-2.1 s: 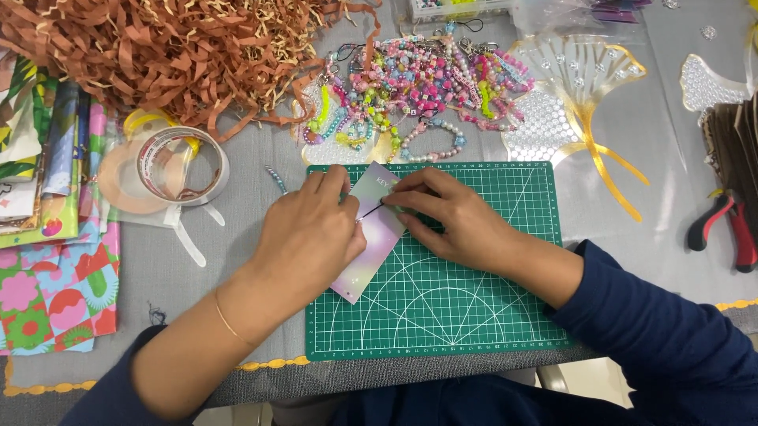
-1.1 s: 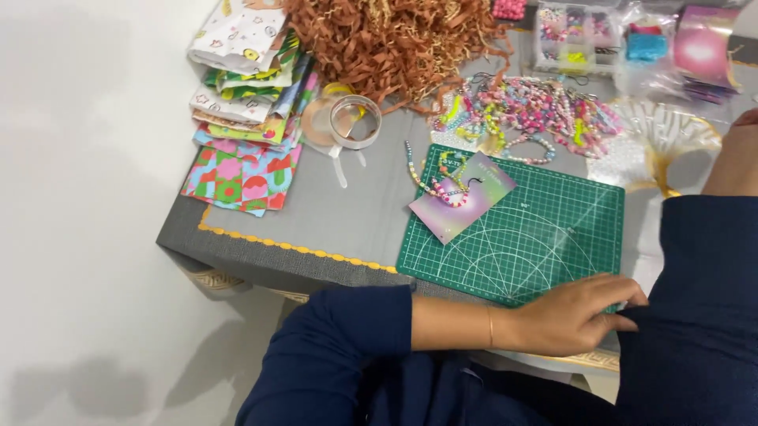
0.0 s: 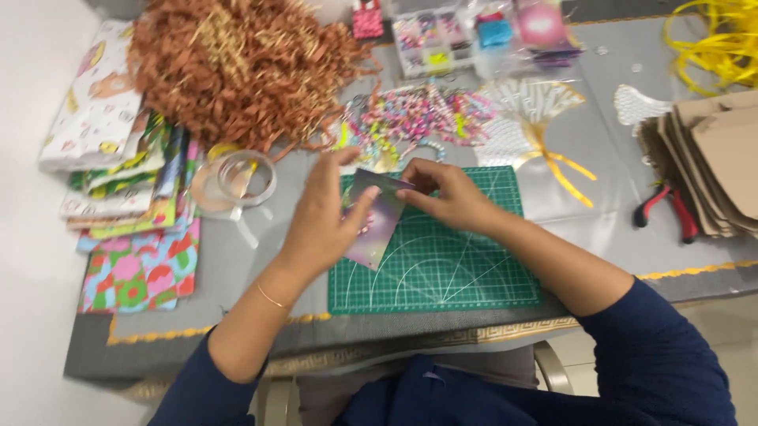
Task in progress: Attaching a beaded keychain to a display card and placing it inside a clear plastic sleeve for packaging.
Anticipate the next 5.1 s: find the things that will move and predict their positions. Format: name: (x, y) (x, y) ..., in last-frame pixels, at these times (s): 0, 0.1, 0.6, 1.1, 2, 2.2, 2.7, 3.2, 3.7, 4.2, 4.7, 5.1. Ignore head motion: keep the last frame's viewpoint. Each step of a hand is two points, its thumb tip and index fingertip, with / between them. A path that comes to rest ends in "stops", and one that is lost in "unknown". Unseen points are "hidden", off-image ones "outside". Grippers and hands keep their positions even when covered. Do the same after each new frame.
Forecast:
purple keychain display card: (374, 219) (381, 207) (399, 209) (399, 211) (407, 206) (408, 205) (408, 203) (403, 195) (397, 188) stops
colorful beaded keychain: (360, 221) (355, 222) (373, 233) (377, 237) (379, 231) (379, 231) (382, 229) (380, 220) (377, 226) stops
clear plastic sleeve: hidden hidden hidden hidden hidden hidden (468, 5) (548, 19) (373, 182) (370, 191) (377, 246) (379, 242)
packet of blue beads: (493, 30) (493, 30) (493, 30) (493, 30) outside outside (365, 33) stops
left hand: (381, 197)/(366, 156) (388, 182)/(362, 142) (388, 181)/(387, 209) (382, 189)/(367, 213) (384, 182)/(369, 207) (384, 184)/(368, 207) (387, 191)/(386, 200) (379, 178)/(356, 138) (367, 167)/(382, 162) (345, 154)/(365, 152) (362, 173)/(368, 144) (398, 241)/(409, 222)
right hand: (401, 198)/(404, 189) (409, 181)/(412, 176) (531, 51)/(522, 37) (532, 32)/(523, 30) outside (386, 7)/outside (446, 25)/(452, 14) (536, 0)/outside (378, 202)/(375, 203) (389, 209)/(388, 206) (400, 250)/(393, 251) (409, 243)/(403, 246)

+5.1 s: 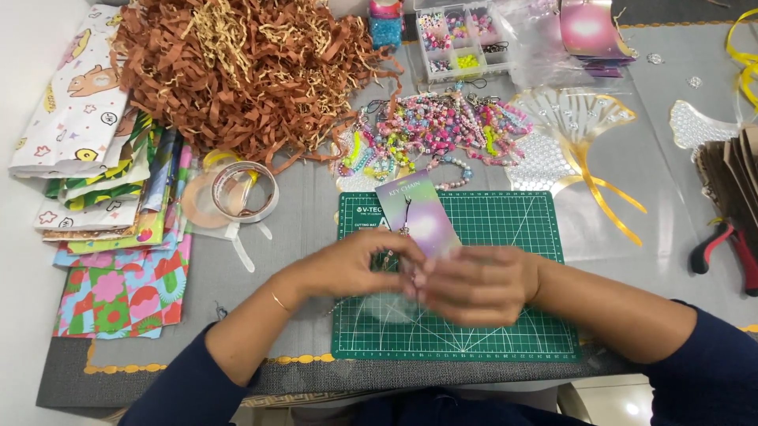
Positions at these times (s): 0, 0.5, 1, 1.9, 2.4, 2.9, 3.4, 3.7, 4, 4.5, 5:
purple keychain display card: (419, 219) (419, 219) (421, 226) (475, 227) (555, 170) (580, 114) (534, 85) (512, 96) (506, 93) (532, 83) (533, 81)
colorful beaded keychain: (388, 259) (388, 259) (388, 259) (434, 235) (504, 180) (530, 145) (459, 134) (448, 147) (443, 142) (464, 132) (471, 135)
clear plastic sleeve: (393, 290) (375, 255) (325, 194) (385, 221) (391, 239) (370, 257) (370, 258) (385, 254) (396, 250) stops
left hand: (417, 292)/(430, 266) (401, 230)/(397, 222) (342, 173)/(340, 170) (371, 208)/(376, 218) (394, 232)/(386, 185) (391, 226)/(374, 214) (387, 224)/(380, 225) (395, 223)/(396, 207) (400, 223)/(401, 202) stops
right hand: (429, 294)/(422, 297) (424, 216)/(418, 202) (430, 191)/(415, 167) (479, 210)/(472, 200) (563, 157)/(561, 153) (584, 83)/(570, 71) (539, 44)/outside (522, 53)/(547, 3) (508, 53)/(532, 7) (553, 33)/outside (558, 36)/outside

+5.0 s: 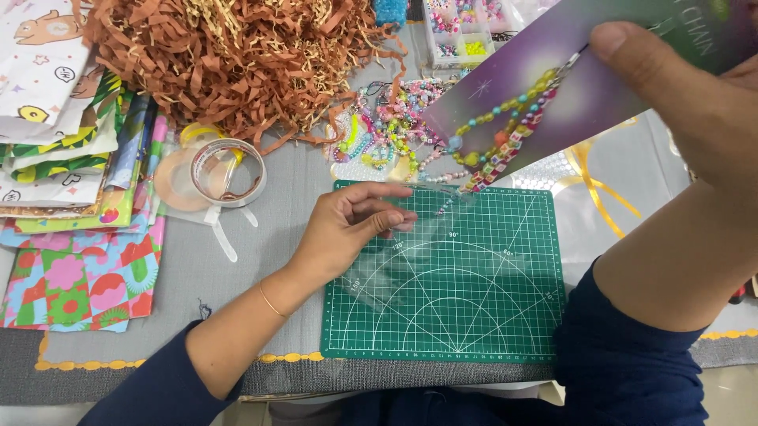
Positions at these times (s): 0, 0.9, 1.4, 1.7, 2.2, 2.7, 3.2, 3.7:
purple keychain display card: (574, 75) (522, 90) (506, 90) (506, 93) (508, 102) (484, 129) (468, 136) (508, 107)
colorful beaded keychain: (503, 130) (457, 159) (450, 160) (453, 160) (457, 169) (450, 187) (440, 190) (453, 182)
clear plastic sleeve: (405, 246) (417, 249) (421, 253) (423, 256) (417, 252) (418, 256) (417, 268) (388, 281)
left hand: (402, 217)/(408, 193) (384, 195)/(428, 207) (379, 195)/(425, 206) (373, 191)/(425, 204) (360, 181)/(411, 180) (371, 191)/(407, 201) (396, 216)/(418, 222) (401, 230)/(437, 251)
right hand: (604, 28)/outside (522, 59)/(547, 40) (505, 60)/(538, 51) (508, 59)/(530, 43) (508, 72)/(535, 68) (491, 103)/(493, 107) (474, 106)/(482, 103) (502, 78)/(531, 60)

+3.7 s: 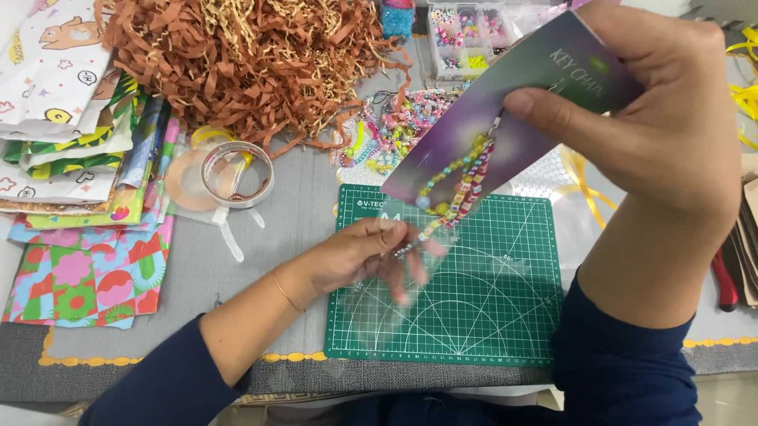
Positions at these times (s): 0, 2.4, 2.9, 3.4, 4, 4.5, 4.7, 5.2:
purple keychain display card: (509, 116) (574, 67) (578, 72) (591, 76) (608, 73) (635, 52) (636, 48) (627, 65)
colorful beaded keychain: (457, 183) (516, 129) (516, 130) (527, 132) (542, 128) (576, 124) (576, 119) (587, 143)
clear plastic sleeve: (391, 282) (347, 334) (344, 326) (354, 324) (420, 256) (479, 195) (490, 207) (498, 221)
left hand: (404, 232)/(438, 254) outside (349, 378)/(369, 351) (360, 369)/(361, 316) (385, 274)/(404, 261) (453, 200)/(463, 189) (457, 212)/(466, 200) (448, 219)/(462, 201)
right hand: (504, 89)/(531, 73) (618, 16)/outside (614, 15)/outside (625, 10)/outside (640, 3)/outside outside outside outside

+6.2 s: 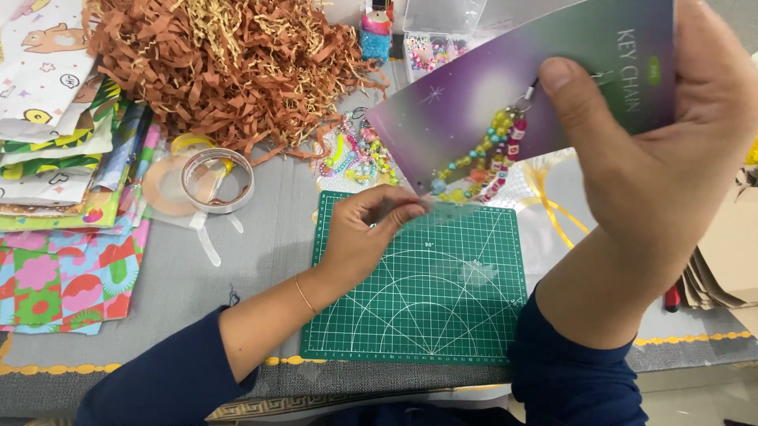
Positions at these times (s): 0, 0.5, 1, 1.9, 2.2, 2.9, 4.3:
purple keychain display card: (521, 97) (519, 99) (514, 128) (544, 127) (532, 131) (537, 135) (474, 178)
colorful beaded keychain: (486, 160) (479, 158) (474, 178) (481, 185) (474, 187) (477, 190) (444, 229)
clear plastic sleeve: (448, 219) (450, 218) (451, 231) (461, 240) (456, 241) (450, 244) (437, 247)
left hand: (421, 213)/(424, 201) (408, 197)/(419, 186) (418, 208)/(432, 202) (434, 236)/(441, 221) (433, 232)/(437, 223) (419, 212)/(437, 215) (408, 204)/(440, 207)
right hand: (550, 54)/(599, 45) (536, 65)/(577, 78) (521, 106)/(547, 94) (534, 99)/(569, 89) (525, 105)/(558, 87) (525, 107)/(566, 95) (483, 120)/(498, 129)

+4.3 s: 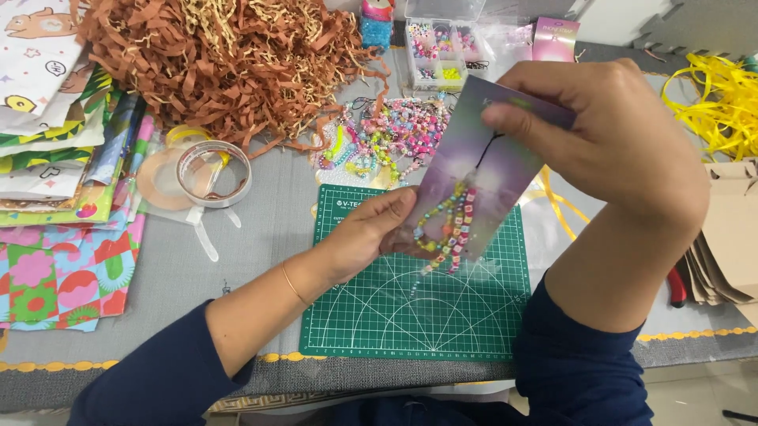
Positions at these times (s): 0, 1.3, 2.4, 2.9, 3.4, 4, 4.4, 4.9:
purple keychain display card: (480, 172) (420, 187) (394, 246) (395, 252) (389, 258) (386, 258) (404, 262) (516, 196)
colorful beaded keychain: (448, 225) (412, 216) (391, 303) (390, 309) (386, 314) (383, 316) (400, 319) (506, 233)
clear plastic sleeve: (441, 243) (418, 193) (394, 247) (395, 253) (389, 260) (386, 261) (404, 263) (515, 198)
left hand: (411, 199)/(444, 201) (388, 169)/(382, 123) (379, 190)/(387, 177) (378, 192)/(381, 189) (369, 202)/(377, 200) (376, 200)/(376, 187) (394, 211)/(401, 194) (417, 215)/(426, 192)
right hand: (490, 111)/(506, 120) (432, 137)/(442, 126) (421, 201)/(418, 176) (420, 198)/(414, 193) (414, 208)/(411, 202) (414, 216)/(408, 206) (443, 211)/(421, 205) (542, 152)/(539, 145)

